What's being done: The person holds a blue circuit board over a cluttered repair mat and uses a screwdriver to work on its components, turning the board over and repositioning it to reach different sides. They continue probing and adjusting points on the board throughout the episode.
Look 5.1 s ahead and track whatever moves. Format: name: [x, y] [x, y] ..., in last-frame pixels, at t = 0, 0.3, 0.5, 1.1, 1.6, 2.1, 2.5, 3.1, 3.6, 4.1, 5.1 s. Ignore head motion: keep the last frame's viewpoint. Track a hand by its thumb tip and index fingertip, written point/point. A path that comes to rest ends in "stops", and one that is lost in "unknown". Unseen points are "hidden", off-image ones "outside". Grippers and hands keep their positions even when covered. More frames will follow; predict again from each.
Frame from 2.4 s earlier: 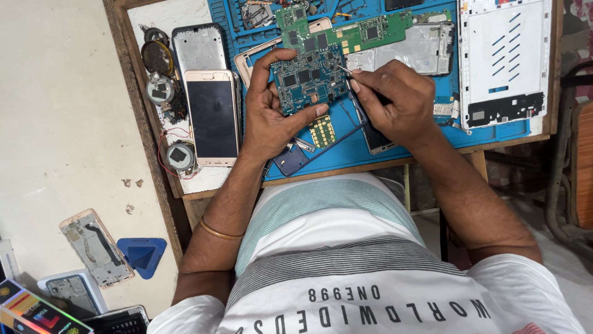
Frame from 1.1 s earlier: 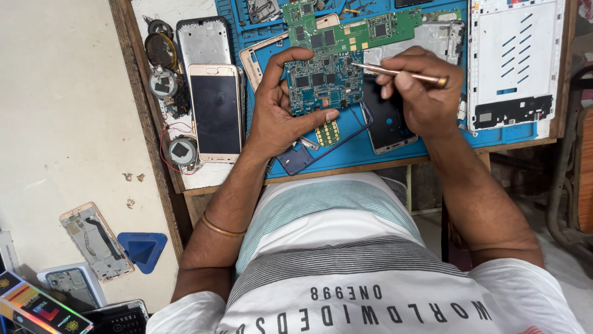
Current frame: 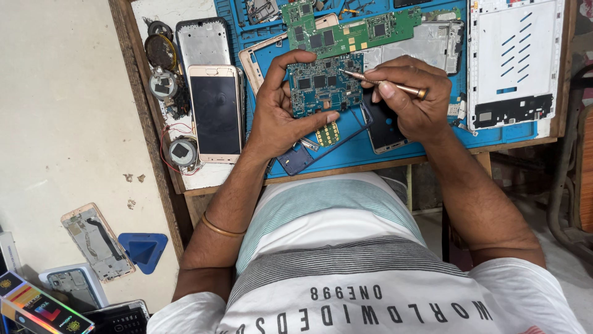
copper-coloured precision screwdriver: [383, 83] [383, 81] [383, 78] [382, 83] [383, 79] [381, 80] [381, 79] [380, 84] [381, 83] [364, 90] [356, 91]
right hand: [384, 83]/[372, 75] [385, 81]/[372, 70] [385, 80]/[373, 67] [382, 83]/[370, 76] [384, 81]/[373, 67] [382, 82]/[371, 72] [382, 82]/[371, 70] [381, 85]/[370, 77] [378, 86]/[371, 74] [360, 96]/[355, 82] [348, 99]/[345, 85]

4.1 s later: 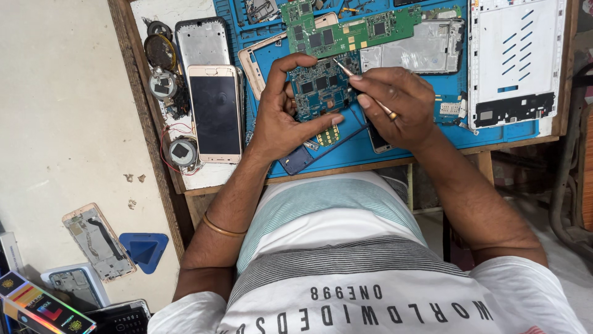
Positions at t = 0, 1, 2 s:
copper-coloured precision screwdriver: [365, 89] [357, 90] [382, 69]
left hand: [340, 121]/[314, 63] [341, 120]/[315, 68] [327, 117]/[305, 57]
right hand: [361, 95]/[355, 81] [348, 98]/[345, 84] [371, 81]/[369, 67]

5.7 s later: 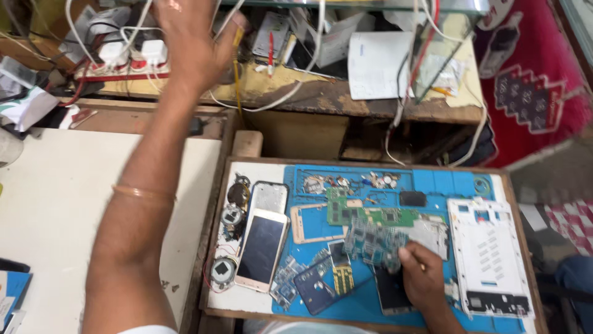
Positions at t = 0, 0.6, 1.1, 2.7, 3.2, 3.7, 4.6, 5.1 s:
blue circuit board: [375, 243] [383, 219] [380, 229] [367, 261] [367, 261] [377, 229] [381, 234] [357, 213]
copper-coloured precision screwdriver: [417, 262] [406, 250] [424, 250] [409, 276] [411, 276] [416, 252] [425, 251] [407, 241]
right hand: [402, 252]/[399, 264] [410, 234]/[400, 244] [408, 237]/[403, 247] [394, 266]/[395, 278] [392, 265]/[391, 275] [400, 240]/[395, 247] [408, 235]/[402, 241] [406, 245]/[404, 231]

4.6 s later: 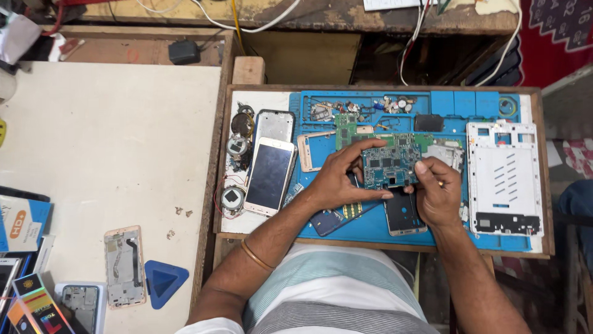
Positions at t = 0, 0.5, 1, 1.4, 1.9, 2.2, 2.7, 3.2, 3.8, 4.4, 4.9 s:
blue circuit board: [391, 164] [367, 142] [383, 156] [381, 155] [382, 158] [381, 156] [381, 157] [380, 156] [379, 155] [374, 152] [379, 156]
copper-coloured precision screwdriver: [435, 180] [418, 169] [397, 175] [406, 181] [408, 181] [403, 180] [402, 182] [404, 180] stops
left hand: [386, 199]/[384, 140] [368, 167]/[357, 122] [379, 185]/[376, 136] [376, 180]/[377, 136] [380, 189]/[378, 139] [380, 183]/[376, 138] [378, 181]/[378, 139] [378, 180]/[377, 138] [378, 178]/[377, 136] [376, 174]/[371, 134] [377, 180]/[378, 141]
right hand: [420, 166]/[412, 172] [416, 173]/[415, 160] [395, 178]/[395, 166] [398, 179]/[402, 171] [397, 177]/[395, 167] [395, 180]/[393, 166] [393, 181]/[392, 171] [395, 178]/[395, 169] [395, 177]/[395, 165] stops

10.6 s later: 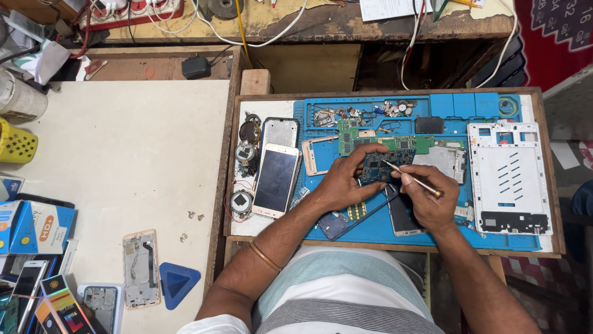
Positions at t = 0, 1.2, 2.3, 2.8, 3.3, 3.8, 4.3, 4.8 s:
blue circuit board: [386, 166] [386, 167] [380, 156] [378, 156] [382, 167] stops
copper-coloured precision screwdriver: [411, 177] [417, 176] [416, 176] [427, 163] [422, 158] stops
left hand: [382, 187]/[386, 149] [382, 188]/[384, 149] [382, 180]/[375, 138] [375, 182]/[370, 134] [374, 192]/[379, 141] [380, 184]/[378, 130] [377, 193]/[379, 138] [376, 195]/[379, 143]
right hand: [405, 177]/[403, 168] [412, 172]/[408, 167] [410, 173]/[407, 166] [412, 175]/[415, 153] [392, 197]/[414, 148] [393, 194]/[413, 150] stops

